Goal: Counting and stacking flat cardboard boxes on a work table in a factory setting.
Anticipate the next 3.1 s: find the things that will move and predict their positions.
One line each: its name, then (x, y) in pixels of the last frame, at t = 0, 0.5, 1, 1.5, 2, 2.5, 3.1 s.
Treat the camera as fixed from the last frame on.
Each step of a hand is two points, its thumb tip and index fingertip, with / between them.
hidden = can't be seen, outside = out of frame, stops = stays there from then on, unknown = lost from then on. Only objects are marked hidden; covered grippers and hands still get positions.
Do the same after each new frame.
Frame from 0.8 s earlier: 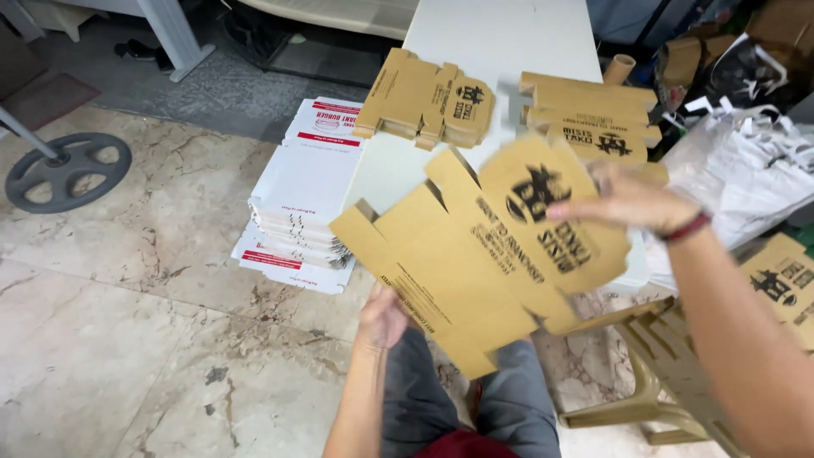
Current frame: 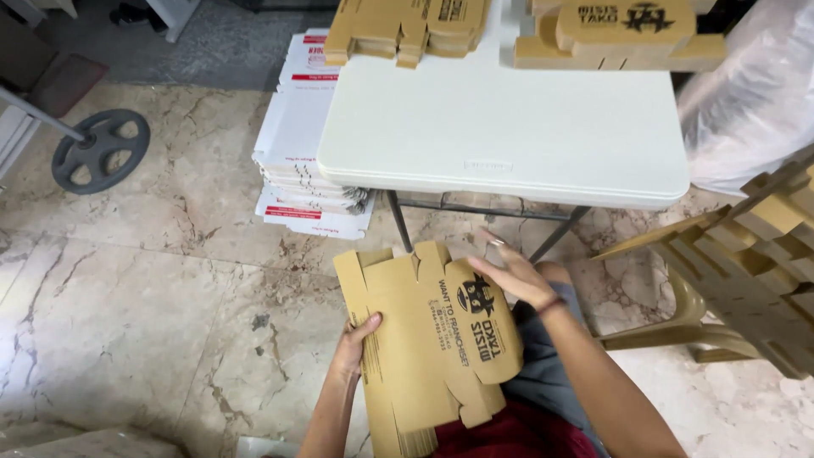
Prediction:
left hand: (381, 316)/(385, 301) (376, 317)/(373, 304) (426, 259)/(433, 243) (455, 273)/(433, 279) (463, 247)/(442, 272) (447, 271)/(418, 293) (413, 263)/(407, 289)
right hand: (470, 264)/(479, 240) (437, 269)/(447, 257) (429, 283)/(455, 257) (449, 290)/(471, 262) (448, 289)/(474, 262) (445, 298)/(476, 266) (433, 313)/(453, 266)

